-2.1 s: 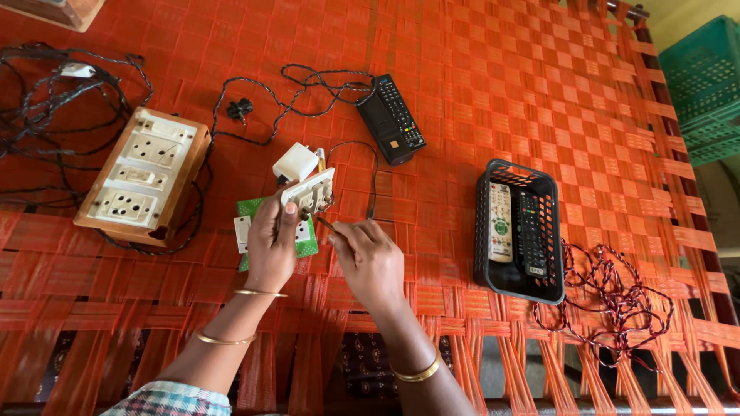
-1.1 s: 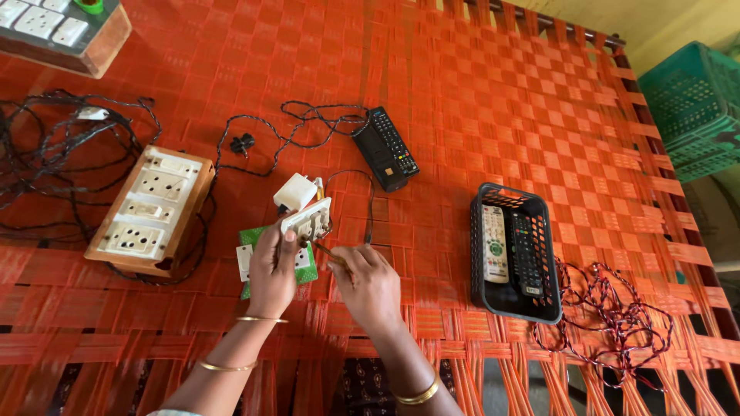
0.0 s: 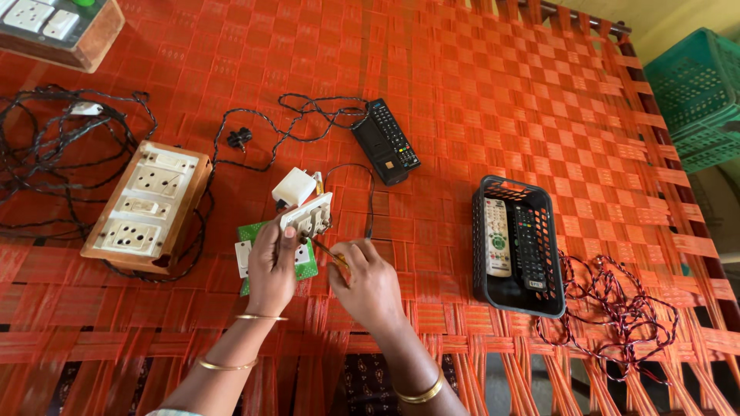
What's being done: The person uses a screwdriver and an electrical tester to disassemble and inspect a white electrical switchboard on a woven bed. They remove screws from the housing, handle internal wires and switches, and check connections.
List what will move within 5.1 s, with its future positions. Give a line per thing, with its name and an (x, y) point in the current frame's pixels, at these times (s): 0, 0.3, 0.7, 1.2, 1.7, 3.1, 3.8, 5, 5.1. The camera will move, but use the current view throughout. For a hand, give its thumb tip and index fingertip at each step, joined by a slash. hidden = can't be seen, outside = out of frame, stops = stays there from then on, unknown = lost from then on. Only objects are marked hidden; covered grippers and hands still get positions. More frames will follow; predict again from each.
white switch and socket plate: (308, 217) (306, 215) (307, 217) (306, 216) (308, 214) (321, 224) (368, 279) (378, 287) (378, 287)
yellow tester screwdriver: (335, 259) (329, 248) (332, 253) (329, 248) (321, 254) (312, 278) (400, 225) (374, 364) (375, 365)
left hand: (292, 228)/(294, 211) (291, 228)/(293, 210) (291, 228)/(294, 211) (293, 226)/(293, 209) (291, 225)/(298, 208) (281, 232)/(299, 218) (349, 281)/(344, 271) (295, 259)/(294, 253) (298, 260)/(293, 252)
right hand: (331, 264)/(336, 251) (331, 258)/(338, 244) (333, 260)/(337, 248) (331, 256)/(334, 243) (320, 261)/(318, 245) (329, 276)/(306, 292) (393, 236)/(385, 236) (365, 375)/(370, 362) (365, 377)/(370, 361)

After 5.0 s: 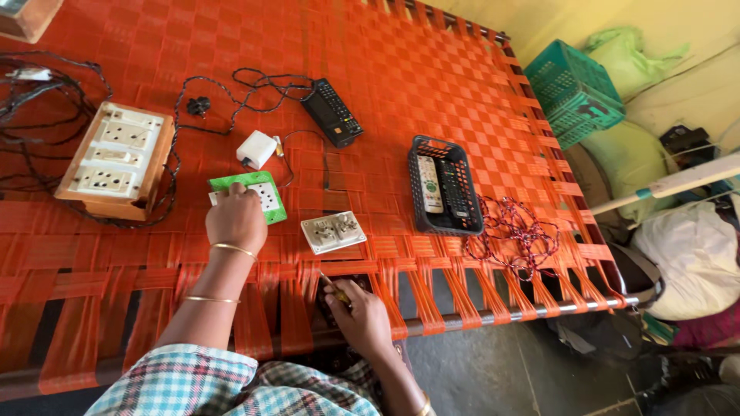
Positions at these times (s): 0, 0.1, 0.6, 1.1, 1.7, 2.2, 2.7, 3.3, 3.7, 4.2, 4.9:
yellow tester screwdriver: (335, 289) (337, 287) (343, 282) (365, 262) (370, 258) (358, 246) (359, 250) (352, 254) (353, 254) (369, 237) (357, 250)
left hand: (252, 208)/(250, 204) (255, 209)/(249, 203) (309, 220)/(305, 220) (335, 264)/(331, 256) (330, 257)/(325, 235) (322, 265)/(322, 208) (327, 260)/(335, 212) (321, 260)/(338, 217) (324, 262)/(333, 214) (331, 268)/(319, 222) (328, 264)/(326, 217)
right hand: (328, 298)/(332, 288) (329, 297)/(333, 286) (335, 290)/(340, 284) (350, 271)/(352, 271) (352, 272)/(360, 267) (341, 253)/(345, 248) (343, 252)/(352, 246) (338, 252)/(349, 248) (341, 251)/(347, 244) (355, 246)/(352, 237) (340, 255)/(342, 248)

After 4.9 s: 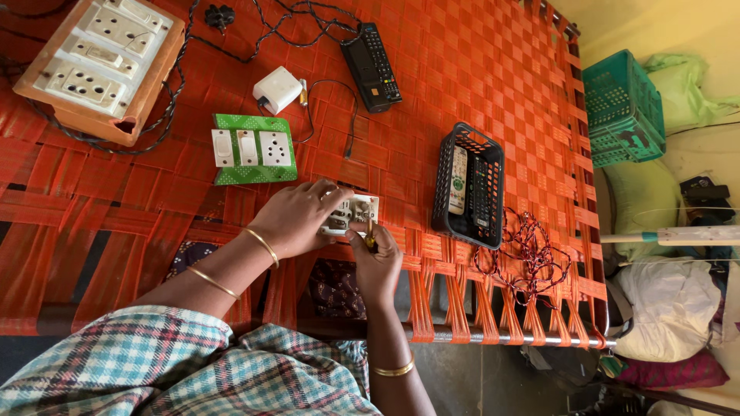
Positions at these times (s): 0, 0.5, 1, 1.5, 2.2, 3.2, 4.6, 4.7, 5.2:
white switch and socket plate: (351, 214) (357, 214) (357, 213) (358, 213) (359, 215) (360, 215) (328, 168) (324, 165) (318, 145)
yellow tester screwdriver: (369, 235) (371, 233) (370, 233) (371, 231) (364, 238) (364, 239) (363, 214) (362, 207) (353, 200)
left hand: (335, 242)/(346, 191) (335, 239)/(358, 191) (335, 237)/(356, 191) (335, 239)/(356, 191) (339, 237)/(363, 194) (336, 234)/(367, 184) (308, 192)/(326, 131) (305, 191)/(322, 130) (295, 174)/(316, 120)
right hand: (350, 234)/(353, 227) (350, 234)/(359, 234) (350, 234)/(356, 236) (353, 234)/(357, 230) (351, 235)/(358, 228) (352, 233)/(358, 228) (360, 223)/(371, 195) (359, 212)/(365, 195) (352, 201)/(352, 188)

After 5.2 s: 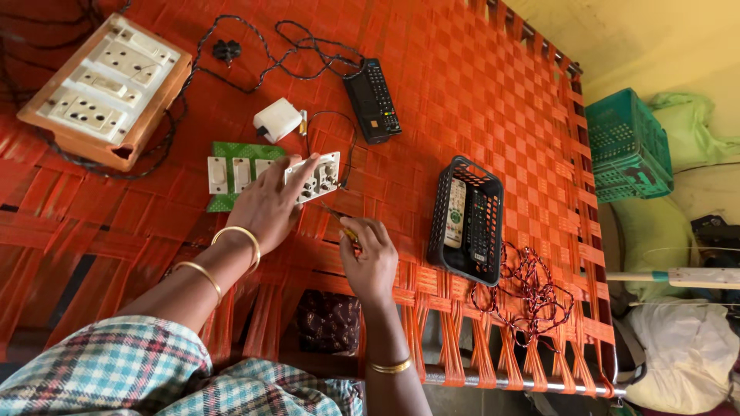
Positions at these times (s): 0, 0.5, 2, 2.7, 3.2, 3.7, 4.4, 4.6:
yellow tester screwdriver: (347, 231) (347, 229) (349, 233) (337, 231) (336, 221) stops
left hand: (292, 203)/(313, 152) (295, 206)/(317, 154) (284, 208)/(315, 156) (295, 205)/(317, 156) (286, 202)/(317, 157) (283, 202)/(320, 160) stops

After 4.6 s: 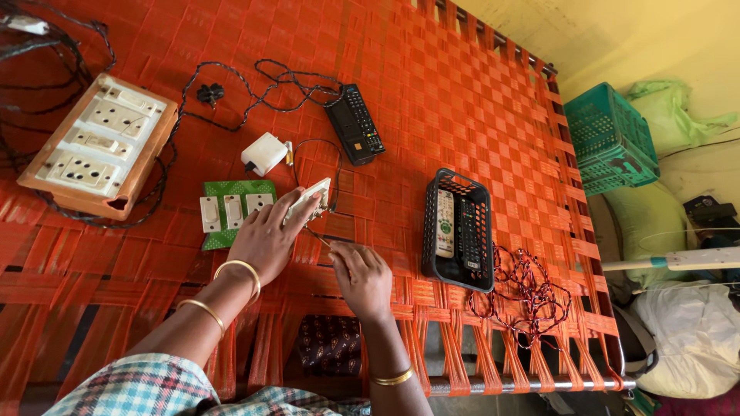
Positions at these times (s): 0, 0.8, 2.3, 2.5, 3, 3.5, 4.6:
left hand: (276, 236)/(313, 192) (280, 237)/(318, 194) (290, 231)/(310, 187) (290, 230)/(312, 188) (280, 233)/(314, 189) (283, 231)/(310, 187) (287, 229)/(308, 187)

